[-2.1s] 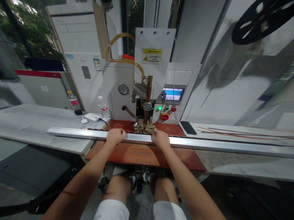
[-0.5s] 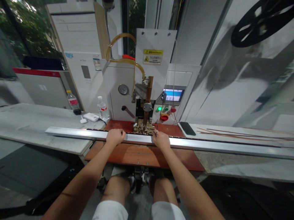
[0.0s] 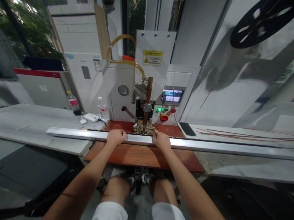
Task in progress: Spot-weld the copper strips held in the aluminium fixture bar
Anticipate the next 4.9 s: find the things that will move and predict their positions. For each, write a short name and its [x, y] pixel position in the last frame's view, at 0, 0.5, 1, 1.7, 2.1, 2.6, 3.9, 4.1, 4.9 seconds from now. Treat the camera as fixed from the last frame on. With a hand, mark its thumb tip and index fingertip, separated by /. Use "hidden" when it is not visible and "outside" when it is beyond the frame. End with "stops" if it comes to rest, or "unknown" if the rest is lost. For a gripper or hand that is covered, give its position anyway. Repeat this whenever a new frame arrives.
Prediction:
right hand: [153, 133]/[154, 132] [154, 133]/[155, 132] [154, 133]/[155, 132] [155, 133]/[156, 133] [156, 133]/[157, 133] [156, 134]/[158, 133] [158, 133]/[160, 132] stops

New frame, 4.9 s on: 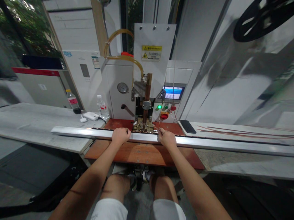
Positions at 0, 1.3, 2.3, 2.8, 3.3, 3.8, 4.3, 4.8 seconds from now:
right hand: [158, 131]/[160, 132] [158, 130]/[159, 131] [158, 129]/[160, 130] [158, 129]/[159, 130] [158, 129]/[160, 130] [156, 127]/[157, 128] [153, 128]/[153, 128] [151, 129]/[152, 130]

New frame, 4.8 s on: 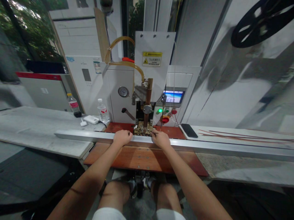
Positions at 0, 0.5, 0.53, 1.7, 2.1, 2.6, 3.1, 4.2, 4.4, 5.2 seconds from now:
left hand: [131, 133]/[129, 136] [130, 132]/[129, 136] [130, 132]/[129, 135] [124, 132]/[123, 135] stops

